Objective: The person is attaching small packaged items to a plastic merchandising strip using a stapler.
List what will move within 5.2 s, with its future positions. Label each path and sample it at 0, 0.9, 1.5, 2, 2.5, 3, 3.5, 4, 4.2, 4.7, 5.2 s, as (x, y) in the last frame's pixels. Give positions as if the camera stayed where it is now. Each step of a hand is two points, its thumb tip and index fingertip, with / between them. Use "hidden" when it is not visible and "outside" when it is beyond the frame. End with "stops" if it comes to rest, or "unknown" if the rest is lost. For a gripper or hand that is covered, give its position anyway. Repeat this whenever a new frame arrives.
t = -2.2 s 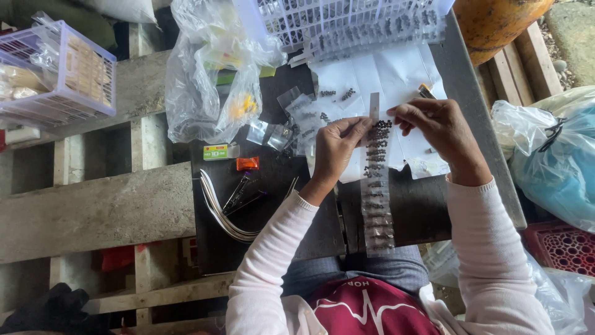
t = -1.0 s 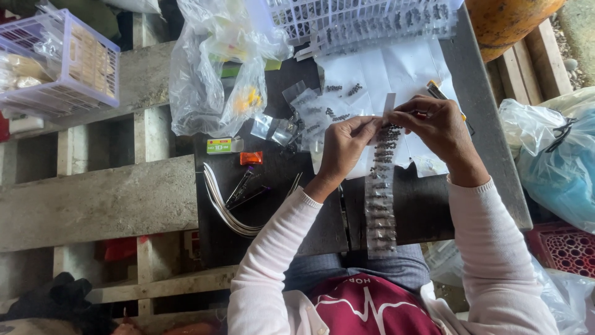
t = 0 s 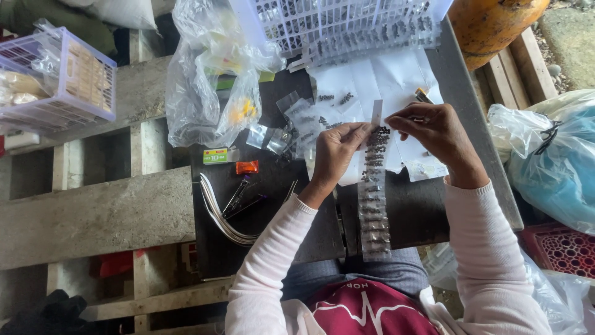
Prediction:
left hand: (370, 124)/(370, 122) (378, 129)/(377, 126) (372, 128)/(373, 127) (385, 138)/(379, 130) (387, 141)/(379, 132) (383, 136)/(378, 131) stops
right hand: (391, 125)/(390, 122) (384, 125)/(384, 124) (381, 123)/(385, 123) (381, 122)/(384, 121) (381, 121)/(384, 120) (379, 122)/(383, 121) (402, 102)/(398, 110) (394, 118)/(395, 117) (394, 119)/(396, 116) (396, 121)/(397, 117) (389, 121)/(389, 116)

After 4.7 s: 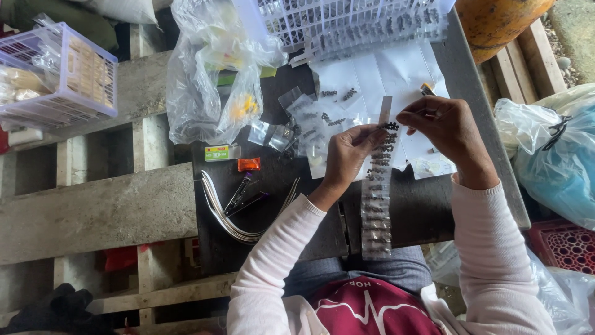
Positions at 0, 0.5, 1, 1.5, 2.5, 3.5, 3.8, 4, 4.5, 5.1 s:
yellow stapler: (428, 91) (428, 91) (428, 91) (428, 91) (428, 91) (428, 91) (428, 91) (428, 91) (428, 91) (438, 100)
right hand: (402, 120)/(403, 115) (395, 120)/(394, 115) (392, 121)/(395, 119) (389, 121)/(393, 120) (390, 123)/(392, 121) (400, 112)/(396, 111) (408, 113)/(406, 118) (403, 122)/(402, 122) (444, 101)/(451, 91) (420, 116)/(432, 94)

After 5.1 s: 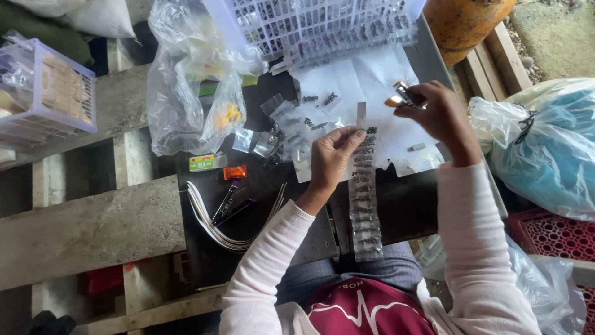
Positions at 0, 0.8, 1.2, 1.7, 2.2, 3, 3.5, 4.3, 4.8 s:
yellow stapler: (406, 98) (413, 105) (421, 99) (418, 100) (422, 110) (403, 91) (388, 104) (376, 116) (372, 119)
right hand: (396, 116)/(406, 94) (424, 110)/(397, 91) (421, 98)/(398, 75) (412, 107)/(389, 91) (431, 109)/(396, 101) (398, 114)/(401, 90) (401, 131)/(386, 95) (379, 143)/(372, 115) (374, 147)/(369, 121)

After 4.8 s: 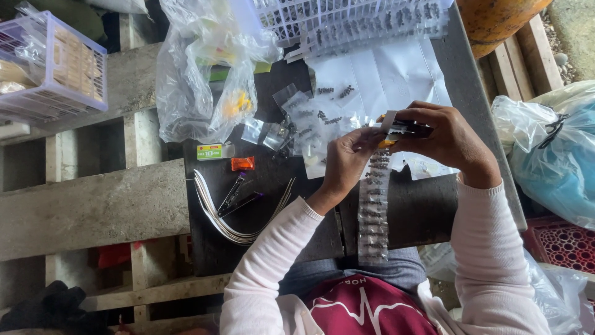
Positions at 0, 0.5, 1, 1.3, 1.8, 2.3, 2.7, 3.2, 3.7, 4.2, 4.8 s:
yellow stapler: (400, 132) (432, 104) (426, 106) (419, 103) (430, 111) (436, 97) (429, 104) (419, 107) (409, 112) (412, 111) (402, 123)
right hand: (392, 150)/(389, 121) (409, 121)/(429, 85) (430, 108)/(412, 81) (409, 130)/(410, 93) (448, 104)/(412, 105) (446, 95)/(425, 91) (455, 87)/(416, 100) (434, 97)/(410, 86) (418, 123)/(405, 99) (416, 115)/(401, 109) (402, 142)/(395, 108)

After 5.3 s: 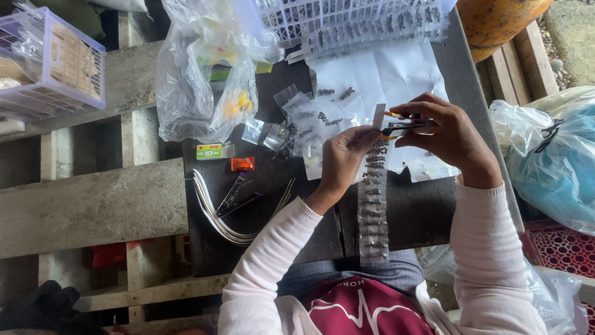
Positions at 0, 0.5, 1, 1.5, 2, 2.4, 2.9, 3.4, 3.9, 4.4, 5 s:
merchandising strip with small clear packets: (373, 185) (372, 186) (373, 187) (375, 187) (372, 195) (371, 196) (370, 196) (378, 224) (321, 292) (326, 293) (379, 184)
yellow stapler: (407, 126) (410, 113) (417, 108) (419, 108) (421, 107) (401, 117) (396, 121) (414, 101) (422, 104) stops
purple stapler: (237, 195) (237, 195) (237, 195) (237, 195) (237, 195) (237, 195) (237, 195) (237, 195) (226, 209) (303, 160) (409, 93)
left hand: (378, 137)/(377, 130) (376, 138)/(377, 130) (379, 138)/(378, 131) (381, 138)/(378, 131) (380, 140)/(376, 138) (376, 142)/(373, 137) (384, 153)/(382, 148) (384, 201)/(385, 185) (308, 286)/(311, 272) (321, 279)/(319, 267) (368, 134)/(367, 130)
right hand: (398, 146)/(392, 112) (406, 126)/(401, 107) (421, 114)/(409, 113) (420, 106)/(410, 108) (421, 106)/(407, 102) (397, 129)/(397, 116) (396, 131)/(392, 123) (397, 116)/(401, 103) (224, 221)/(209, 213) (212, 210)/(213, 207) (433, 110)/(439, 104)

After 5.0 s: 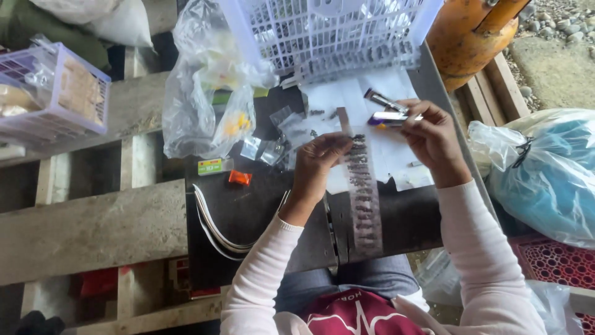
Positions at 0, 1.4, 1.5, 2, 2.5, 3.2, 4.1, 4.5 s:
merchandising strip with small clear packets: (363, 184) (340, 181) (342, 182) (347, 186) (346, 186) (348, 189) (343, 188) (342, 188)
purple stapler: (388, 111) (372, 131) (373, 131) (374, 124) (376, 133) (380, 140) (373, 135) (372, 137)
left hand: (351, 141)/(351, 138) (326, 136)/(325, 135) (328, 137)/(326, 135) (333, 138)/(330, 137) (333, 141)/(332, 140) stops
right hand: (406, 123)/(411, 117) (378, 127)/(366, 106) (377, 126)/(366, 107) (384, 117)/(363, 108) (387, 124)/(359, 131) (399, 123)/(358, 139) (362, 143)/(360, 129) (360, 146)/(367, 127)

